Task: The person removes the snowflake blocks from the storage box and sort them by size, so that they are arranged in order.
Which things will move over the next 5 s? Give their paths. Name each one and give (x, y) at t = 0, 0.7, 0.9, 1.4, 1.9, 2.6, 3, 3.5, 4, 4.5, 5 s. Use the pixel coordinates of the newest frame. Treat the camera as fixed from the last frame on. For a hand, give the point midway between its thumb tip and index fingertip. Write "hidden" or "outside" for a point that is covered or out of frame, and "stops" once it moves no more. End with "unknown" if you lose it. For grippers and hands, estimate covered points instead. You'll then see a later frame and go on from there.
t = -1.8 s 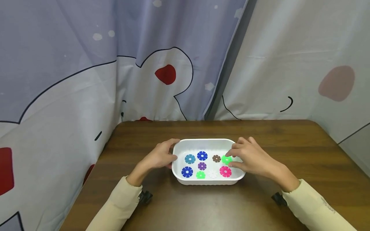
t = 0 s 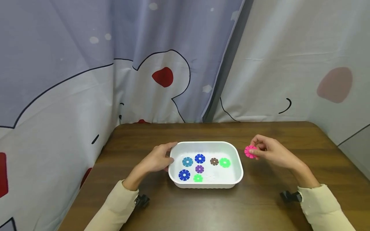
large pink snowflake block: (251, 151) (250, 160) (249, 161) stops
large green snowflake block: (225, 162) (225, 162) (225, 162) (225, 162) (225, 162) (224, 164) (225, 163) (234, 149) (248, 150) (260, 158) (261, 163)
right hand: (246, 150) (247, 158) (247, 159) (247, 156) (228, 150) (220, 162) (222, 163) (230, 149) (245, 149) (256, 155) (256, 161)

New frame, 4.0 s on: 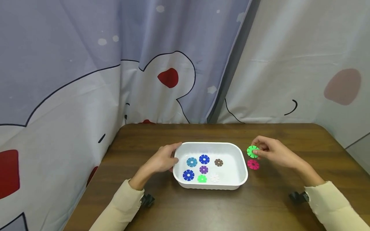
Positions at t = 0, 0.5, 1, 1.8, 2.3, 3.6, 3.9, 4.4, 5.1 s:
large green snowflake block: (253, 151) (265, 160) (266, 165) stops
large dark blue snowflake block: (204, 159) (204, 159) (204, 159) (204, 159) (204, 159) (204, 159) (204, 160) (206, 160) (219, 152)
right hand: (249, 151) (261, 157) (261, 163) (262, 161) (246, 150) (199, 160) (201, 160) (203, 160) (214, 151)

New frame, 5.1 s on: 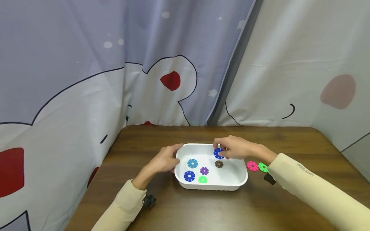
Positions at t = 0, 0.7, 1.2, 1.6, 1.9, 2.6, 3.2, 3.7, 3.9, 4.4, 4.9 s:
large dark blue snowflake block: (219, 153) (250, 150) (272, 155) (278, 161) (279, 166) (276, 167) stops
right hand: (215, 152) (245, 149) (267, 153) (273, 158) (274, 163) (271, 165) (263, 156) (242, 151) (234, 149) (207, 147) (188, 154)

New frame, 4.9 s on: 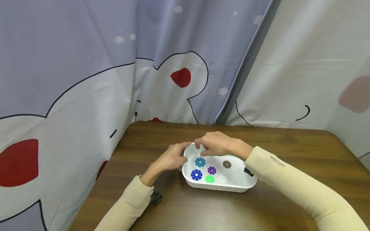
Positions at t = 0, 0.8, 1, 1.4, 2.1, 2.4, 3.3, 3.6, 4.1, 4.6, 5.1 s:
large light blue snowflake block: (200, 162) (201, 162) (201, 162) (202, 152) (220, 148) (235, 144) (277, 156) (293, 162) (301, 169) stops
right hand: (197, 153) (197, 163) (198, 162) (198, 153) (215, 148) (230, 145) (272, 154) (288, 160) (297, 166) (295, 168) (287, 158)

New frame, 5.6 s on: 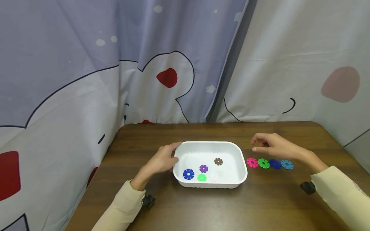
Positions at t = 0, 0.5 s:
right hand: (249, 148) (223, 148)

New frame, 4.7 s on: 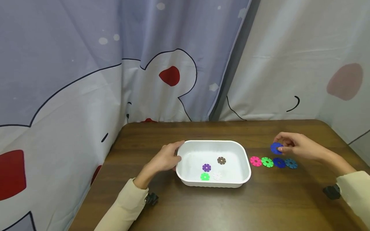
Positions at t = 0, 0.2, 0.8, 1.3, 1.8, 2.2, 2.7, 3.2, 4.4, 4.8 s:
large dark blue snowflake block: (277, 148) (288, 151) (303, 159) (304, 162) stops
right hand: (273, 146) (284, 148) (298, 156) (299, 160) (299, 160) (290, 153) (267, 149) (239, 150) (218, 161) (217, 162)

